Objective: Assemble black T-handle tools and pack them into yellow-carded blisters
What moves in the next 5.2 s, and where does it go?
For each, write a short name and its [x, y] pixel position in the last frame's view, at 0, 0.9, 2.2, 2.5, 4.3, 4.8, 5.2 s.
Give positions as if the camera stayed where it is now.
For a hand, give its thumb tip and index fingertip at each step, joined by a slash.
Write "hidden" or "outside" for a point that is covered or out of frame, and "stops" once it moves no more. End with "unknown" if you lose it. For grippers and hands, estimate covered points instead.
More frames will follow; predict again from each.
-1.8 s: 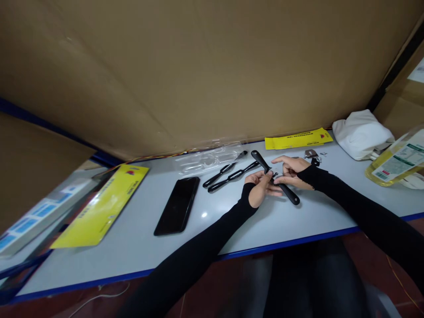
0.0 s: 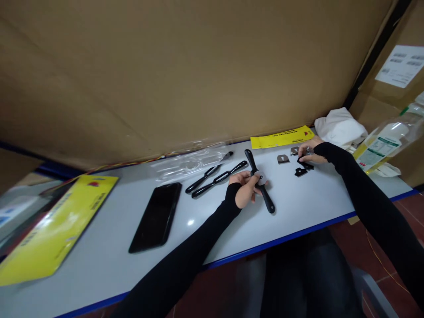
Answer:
black two-handled tool body: [260, 180] [264, 187] [267, 187] [265, 185] stops
small black cap plate: [304, 163] hidden [268, 182] [266, 184] stops
small silver screw: hidden hidden [310, 157] [310, 157] [310, 157] [305, 155] [282, 158]
left hand: [265, 173]/[257, 179] [269, 179]/[263, 185] [270, 184]/[264, 185] [269, 184]/[265, 184] [269, 186]/[261, 185] [267, 185]/[262, 185] [265, 184]/[263, 185]

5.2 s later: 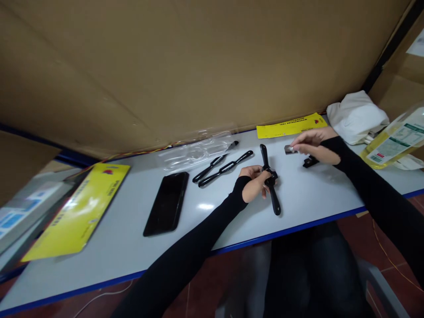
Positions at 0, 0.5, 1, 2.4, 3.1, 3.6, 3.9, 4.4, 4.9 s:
small silver screw: [291, 148] [274, 173] [272, 173] [273, 172] hidden hidden hidden hidden hidden
left hand: [272, 175]/[270, 176] [274, 174]/[269, 176] [272, 171]/[268, 174] [279, 171]/[271, 174] [276, 165]/[268, 172] [278, 163]/[270, 175] [279, 166]/[272, 177] [277, 164]/[271, 176] [281, 178]/[273, 172]
right hand: [288, 150]/[288, 151] [273, 175]/[274, 174] [268, 174]/[279, 175] [270, 177]/[281, 171] [273, 172]/[285, 176] [275, 175]/[289, 176] [273, 175]/[286, 180] [271, 177]/[278, 172] [271, 173]/[282, 171]

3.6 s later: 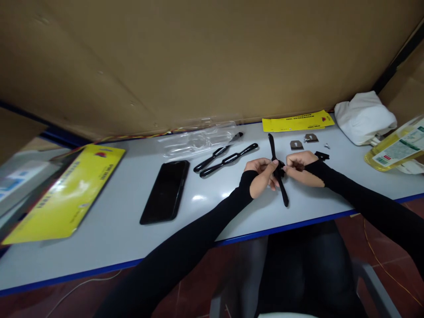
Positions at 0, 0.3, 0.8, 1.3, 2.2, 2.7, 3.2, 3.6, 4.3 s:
left hand: [285, 158]/[275, 170] [286, 161]/[278, 172] [285, 159]/[276, 171] [287, 173]/[279, 167] [282, 170]/[278, 167] [287, 170]/[281, 167] [284, 170]/[279, 165] [287, 172]/[278, 164] [287, 166]/[274, 161]
right hand: [281, 170]/[295, 173] [278, 170]/[291, 177] [279, 172]/[284, 167] [277, 167]/[288, 167] [278, 165]/[286, 167] [278, 166]/[285, 162] [278, 165]/[282, 160] [277, 167]/[282, 162] [279, 164]/[277, 163]

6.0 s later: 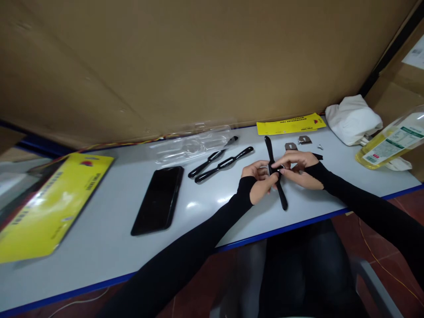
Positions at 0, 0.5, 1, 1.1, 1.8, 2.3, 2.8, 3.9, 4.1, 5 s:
left hand: [285, 175]/[273, 167] [288, 176]/[276, 169] [283, 173]/[273, 167] [284, 174]/[273, 167] [287, 177]/[276, 168] [288, 180]/[284, 172] [288, 181]/[277, 171] [289, 179]/[281, 172] stops
right hand: [280, 173]/[277, 170] [275, 173]/[287, 169] [278, 172]/[285, 174] [280, 174]/[283, 175] [279, 184]/[279, 168] [276, 177]/[281, 163] [279, 174]/[286, 170] [282, 177]/[283, 165] [276, 177]/[281, 163] [275, 175]/[277, 157]

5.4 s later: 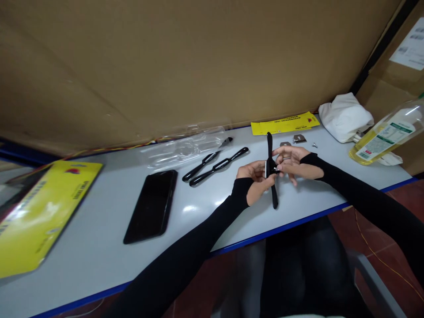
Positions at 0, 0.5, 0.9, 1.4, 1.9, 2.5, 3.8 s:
clear plastic blister: [187, 152] [187, 152] [187, 152] [187, 152] [190, 146] [189, 151] [280, 173]
left hand: [282, 177]/[277, 170] [283, 179]/[280, 173] [285, 179]/[280, 172] [288, 179]/[283, 171] [208, 144]/[201, 135] [181, 153]/[173, 144] [276, 171]/[263, 159]

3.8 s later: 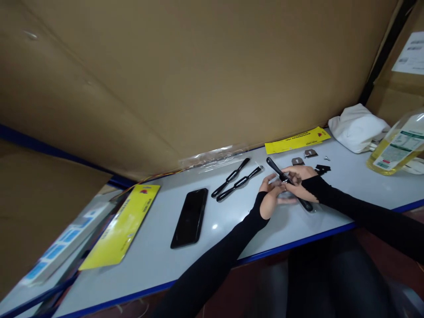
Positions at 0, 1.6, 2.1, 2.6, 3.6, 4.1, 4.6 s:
black two-handled tool body: [288, 181] [271, 205] [271, 207] [271, 208] [271, 208] [269, 211] hidden
clear plastic blister: [289, 187] [276, 208] [275, 209] [274, 210] [272, 210] [270, 217] [267, 212]
yellow backing card: [297, 140] [312, 124] [310, 137] [309, 143] [307, 145] [288, 168] [275, 198]
left hand: [287, 185]/[276, 174] [285, 204]/[281, 187] [284, 206]/[280, 190] [285, 207]/[281, 191] [284, 205]/[280, 190] [277, 184]/[281, 184] [276, 196]/[282, 181]
right hand: [283, 183]/[278, 174] [331, 106]/[337, 107] [324, 107]/[330, 108] [318, 115]/[325, 114] [317, 119]/[323, 119] [293, 143]/[299, 138] [279, 166]/[285, 162]

